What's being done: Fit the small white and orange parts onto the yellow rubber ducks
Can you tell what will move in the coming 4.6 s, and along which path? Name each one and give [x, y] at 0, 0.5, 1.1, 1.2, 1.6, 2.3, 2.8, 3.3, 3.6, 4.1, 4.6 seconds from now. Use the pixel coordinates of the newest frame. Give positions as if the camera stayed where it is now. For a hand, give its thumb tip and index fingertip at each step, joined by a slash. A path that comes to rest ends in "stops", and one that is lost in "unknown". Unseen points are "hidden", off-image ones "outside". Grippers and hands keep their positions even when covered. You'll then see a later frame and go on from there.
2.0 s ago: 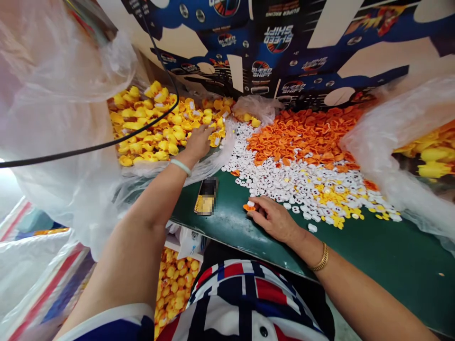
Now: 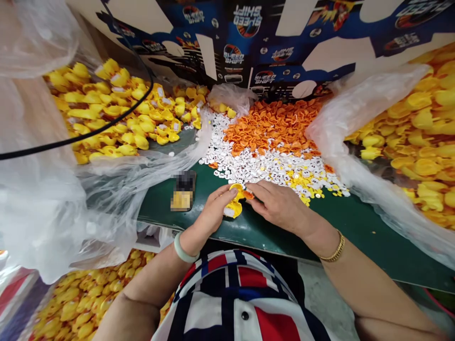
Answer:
yellow duck half with white mechanism: [235, 201] [237, 207] [238, 210] [238, 211] [241, 213] [238, 199] [238, 192] stops
orange beak with white eyes attached: [248, 194] [249, 198] [250, 201] [250, 201] [251, 204] [255, 190] [251, 182] [254, 184] [251, 181] stops
left hand: [238, 190]/[243, 189] [240, 191]/[245, 193] [243, 195]/[247, 199] [243, 195]/[247, 199] [248, 199]/[253, 199] [241, 189]/[253, 177] [240, 175]/[249, 173] [243, 181]/[251, 173] [237, 174]/[248, 172] [243, 183]/[250, 174] [239, 175]/[247, 174]
right hand: [250, 198]/[245, 191] [250, 205]/[243, 192] [251, 207]/[246, 195] [251, 207]/[246, 195] [253, 211]/[246, 195] [306, 205]/[300, 202] [296, 201]/[291, 198] [292, 201]/[286, 198] [300, 200]/[295, 196] [310, 203]/[303, 200] [292, 197]/[285, 193]

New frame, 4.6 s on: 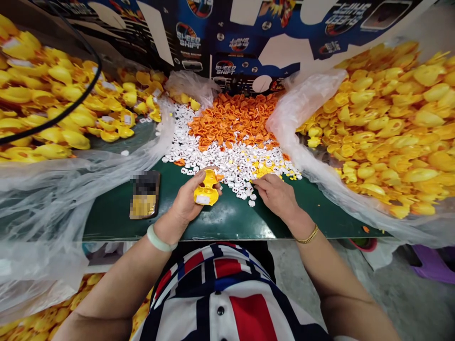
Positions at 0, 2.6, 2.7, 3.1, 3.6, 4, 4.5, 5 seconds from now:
yellow duck half with white mechanism: [207, 189] [205, 185] [203, 185] [196, 188] [196, 199] [197, 202] [192, 203] [192, 203]
orange beak with white eyes attached: [219, 177] [216, 173] [214, 172] [204, 174] [205, 185] hidden hidden hidden
plain yellow duck half shell: hidden hidden [323, 129] [230, 211] [224, 218] [208, 197] [200, 197] [198, 199]
left hand: [206, 172]/[215, 170] [202, 166]/[211, 166] [199, 166]/[209, 165] [188, 168]/[198, 170] [186, 177]/[202, 180] [185, 176]/[211, 180] [184, 177]/[209, 181] [181, 177]/[207, 181]

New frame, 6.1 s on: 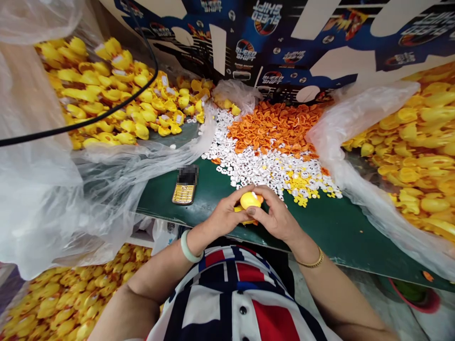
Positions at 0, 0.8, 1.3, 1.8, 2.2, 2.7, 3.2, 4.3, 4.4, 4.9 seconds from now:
yellow duck half with white mechanism: [247, 211] [238, 205] [231, 208] [233, 214] [230, 218] [230, 230] hidden hidden hidden hidden
orange beak with white eyes attached: [258, 197] [229, 190] [225, 195] [221, 199] [218, 203] [217, 217] hidden hidden hidden hidden
plain yellow duck half shell: [250, 203] [241, 203] [234, 207] [234, 211] [234, 218] [234, 229] hidden hidden hidden hidden
small orange beak: [216, 161] [216, 161] [216, 161] [216, 161] [216, 161] [216, 161] [216, 161] [221, 170] [232, 183] [242, 203]
left hand: [255, 214]/[253, 186] [248, 197]/[242, 186] [238, 191]/[233, 186] [242, 190]/[238, 189] [230, 202]/[225, 190] [230, 214]/[233, 216] unknown
right hand: [249, 206]/[248, 192] [232, 219]/[244, 193] [238, 221]/[237, 196] [237, 222]/[236, 211] [230, 240]/[235, 205] [219, 247]/[229, 220] [241, 194]/[241, 192] [241, 198]/[239, 195] [242, 199]/[239, 195] [249, 197]/[245, 193]

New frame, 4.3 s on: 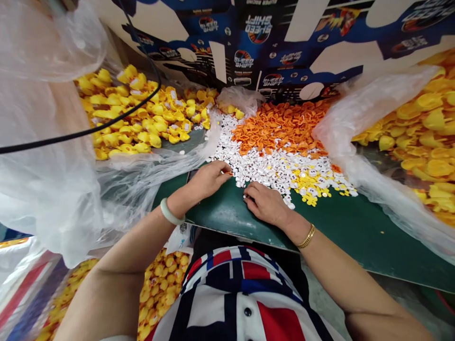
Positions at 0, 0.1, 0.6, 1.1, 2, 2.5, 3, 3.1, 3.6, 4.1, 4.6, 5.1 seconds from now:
small orange beak: [225, 171] [236, 184] [246, 202] [245, 202] [246, 203] [245, 204] [246, 204] [244, 202] [241, 202] [239, 202] [254, 190] [265, 189]
small white eye piece: hidden hidden [252, 196] [251, 198] [251, 200] [250, 199] [249, 198] [248, 197] [245, 198] [242, 198] [258, 185] [267, 184]
yellow duck half with white mechanism: hidden hidden hidden hidden hidden hidden hidden hidden hidden [180, 139] [211, 143] [265, 214]
left hand: [228, 175]/[230, 174] [236, 186]/[237, 182] [248, 204]/[246, 198] [245, 197]/[247, 194] [248, 198]/[248, 195] [246, 201]/[248, 197] [245, 199]/[246, 196] [243, 195]/[244, 194] [204, 157]/[206, 153] [174, 140]/[178, 137] [204, 149]/[202, 146] [253, 204]/[250, 189]
right hand: [246, 198]/[244, 195] [247, 199]/[244, 195] [252, 196]/[248, 193] [254, 198]/[252, 197] [252, 199]/[250, 197] [249, 200]/[249, 199] [251, 200]/[249, 197] [249, 202]/[247, 195] [244, 205]/[244, 196] [241, 205]/[240, 197] [256, 191]/[255, 182] [268, 189]/[263, 185]

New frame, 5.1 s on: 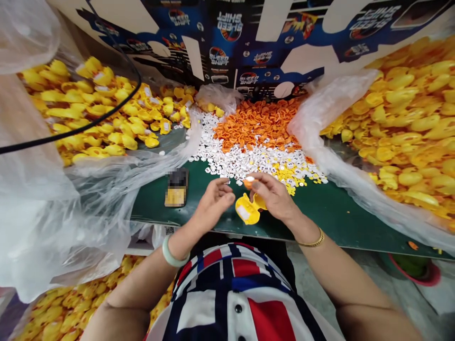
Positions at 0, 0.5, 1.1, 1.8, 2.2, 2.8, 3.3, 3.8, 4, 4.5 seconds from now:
small orange beak: [247, 184] [255, 192] [247, 202] [248, 210] [250, 208] [246, 182] [240, 177] [238, 178] stops
small white eye piece: [250, 179] [257, 186] [250, 197] [248, 205] hidden hidden hidden hidden hidden hidden
yellow duck half with white mechanism: [250, 207] [235, 203] [238, 209] [237, 219] [237, 222] [233, 192] [232, 186] stops
left hand: [238, 199]/[234, 185] [243, 203]/[243, 194] [242, 201]/[247, 194] [244, 203]/[250, 200] [245, 204]/[255, 203] [235, 178]/[243, 173] [229, 167]/[238, 170] [228, 170]/[236, 171] [227, 170]/[234, 172] [228, 169]/[233, 169]
right hand: [250, 183]/[246, 180] [257, 195]/[252, 183] [250, 207]/[243, 194] [251, 217]/[246, 197] [251, 217]/[245, 204] [286, 193]/[285, 191] [284, 191]/[281, 190] [239, 202]/[235, 201] [239, 205]/[234, 201] [240, 200]/[235, 197]

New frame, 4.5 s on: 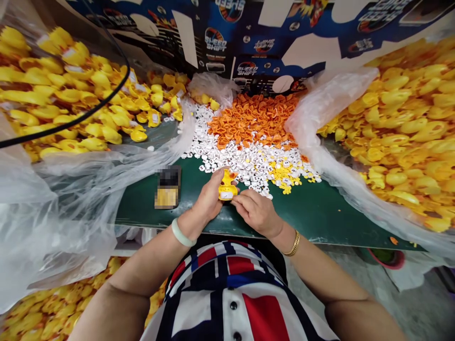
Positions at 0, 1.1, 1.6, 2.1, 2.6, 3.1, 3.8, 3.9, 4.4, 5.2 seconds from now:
small orange beak: [233, 176] [241, 178] [244, 180] [241, 179] [240, 179] [234, 184] hidden hidden hidden hidden
yellow duck half with white mechanism: [227, 187] [232, 188] [234, 190] [230, 188] [230, 191] [224, 196] [220, 198] [219, 199] [223, 205] [223, 202]
plain yellow duck half shell: hidden hidden hidden [338, 142] [300, 199] [254, 206] [229, 195] [228, 196] [227, 201] [225, 198]
left hand: [225, 168]/[230, 168] [233, 169]/[238, 171] [236, 171]/[241, 172] [232, 169]/[237, 171] [230, 171]/[235, 172] [218, 173]/[232, 177] [211, 173]/[236, 178] [212, 174]/[236, 179] [230, 189]/[235, 184] [228, 206]/[221, 183]

